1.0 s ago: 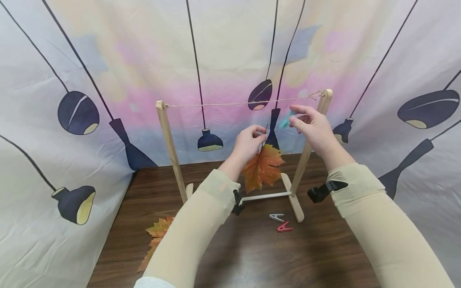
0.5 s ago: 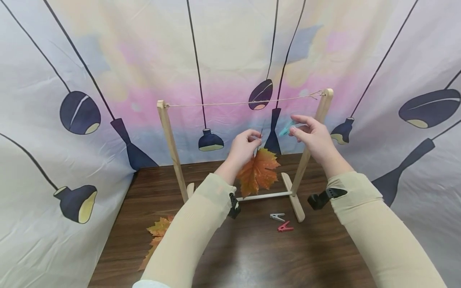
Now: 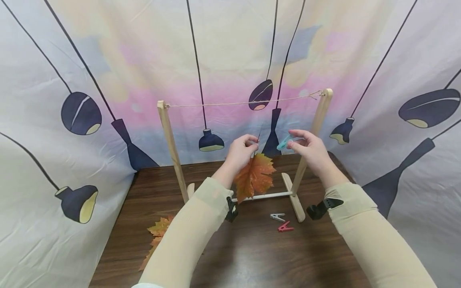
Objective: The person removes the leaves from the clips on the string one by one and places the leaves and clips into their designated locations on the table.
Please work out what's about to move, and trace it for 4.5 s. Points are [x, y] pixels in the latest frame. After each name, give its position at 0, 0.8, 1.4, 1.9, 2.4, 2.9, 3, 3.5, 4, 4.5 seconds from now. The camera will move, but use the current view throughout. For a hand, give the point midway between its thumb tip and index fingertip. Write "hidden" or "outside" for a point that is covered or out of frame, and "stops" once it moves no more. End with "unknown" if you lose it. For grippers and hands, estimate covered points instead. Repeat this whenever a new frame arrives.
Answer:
orange maple leaf: [255, 176] [248, 182] [243, 187] [237, 193] [231, 198] [227, 206] [226, 209] [219, 215] [212, 223] [207, 228]
teal clothespin: [285, 143] [286, 155] [286, 165] [283, 173] [280, 183] [276, 192] [275, 195] [271, 206] [271, 214] [270, 219]
left hand: [253, 143] [247, 151] [243, 156] [240, 162] [237, 170] [233, 179] [232, 181] [225, 188] [220, 195] [215, 200]
right hand: [283, 137] [286, 151] [285, 162] [283, 172] [281, 181] [276, 191] [275, 195] [271, 206] [270, 215] [269, 219]

